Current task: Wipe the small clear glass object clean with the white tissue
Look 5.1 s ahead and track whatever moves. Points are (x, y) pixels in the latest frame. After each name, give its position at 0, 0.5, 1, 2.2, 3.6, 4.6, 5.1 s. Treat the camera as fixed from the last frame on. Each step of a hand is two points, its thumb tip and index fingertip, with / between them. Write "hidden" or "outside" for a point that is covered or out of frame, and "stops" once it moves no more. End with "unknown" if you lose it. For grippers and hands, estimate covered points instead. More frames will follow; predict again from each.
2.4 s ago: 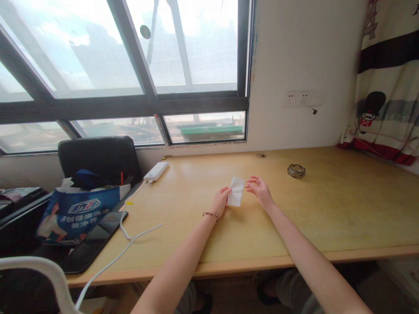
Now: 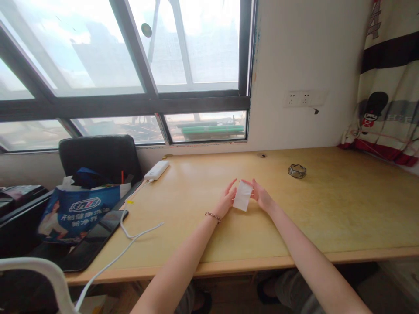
white folded tissue: (243, 195) (242, 200) (241, 202) (245, 185) (250, 190) (308, 196) (307, 196)
left hand: (236, 187)/(238, 181) (235, 187)/(246, 192) (236, 188)/(249, 198) (235, 188)/(239, 190) (242, 200)/(245, 200) (241, 199)/(240, 205) (231, 188)/(234, 181)
right hand: (253, 179)/(242, 181) (252, 180)/(240, 184) (252, 180)/(241, 182) (257, 179)/(254, 175) (244, 199)/(241, 193) (303, 201)/(299, 198) (224, 190)/(224, 180)

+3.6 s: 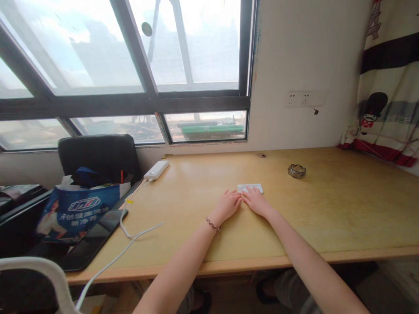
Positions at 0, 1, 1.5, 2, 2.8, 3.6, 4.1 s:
white folded tissue: (250, 189) (308, 196) stops
left hand: (242, 199)/(245, 199) (241, 199)/(240, 205) (231, 188)/(234, 181) (236, 190)/(241, 186) (240, 196)/(244, 195) unknown
right hand: (244, 199)/(241, 193) (303, 201)/(299, 198) (225, 190)/(224, 180) (226, 196)/(222, 187) (227, 196)/(221, 194) stops

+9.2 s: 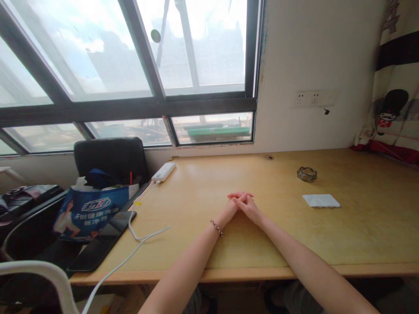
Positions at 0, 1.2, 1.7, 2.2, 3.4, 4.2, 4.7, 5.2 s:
white folded tissue: (321, 201) (321, 201) (321, 201) (321, 201) (256, 192) (256, 197) (256, 197) (248, 198)
small clear glass ashtray: (307, 174) (307, 174) (307, 174) (307, 174) (307, 174) (305, 175) (241, 165) (198, 174)
right hand: (234, 198)/(229, 196) (234, 199)/(229, 197) (234, 199)/(229, 197) (234, 198)/(231, 191) (246, 210)/(244, 206) (247, 209)/(247, 209) (250, 211)/(244, 208) (250, 211)/(242, 206)

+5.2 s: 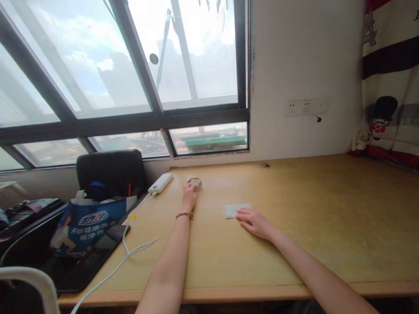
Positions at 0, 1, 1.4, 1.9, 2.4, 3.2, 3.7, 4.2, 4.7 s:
white folded tissue: (238, 211) (236, 213) (230, 210) (193, 208) (185, 209) (181, 209) stops
left hand: (196, 190)/(199, 188) (230, 205)/(236, 198) (246, 225)/(241, 211) (205, 205)/(199, 204) (194, 209)/(184, 206) (203, 205)/(193, 204) (205, 206)/(191, 205) unknown
right hand: (243, 224)/(235, 219) (242, 222)/(235, 218) (249, 216)/(244, 218) (262, 205)/(260, 209) (263, 204)/(261, 208) (263, 204)/(261, 209) (263, 204)/(260, 209) (263, 204)/(261, 209) (247, 198)/(243, 210)

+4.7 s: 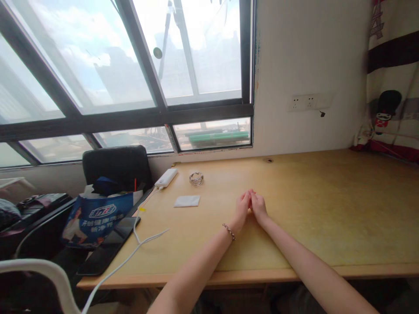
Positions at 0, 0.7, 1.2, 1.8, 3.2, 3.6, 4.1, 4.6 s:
right hand: (252, 190)/(249, 202) (248, 193)/(242, 201) (247, 194)/(244, 202) stops

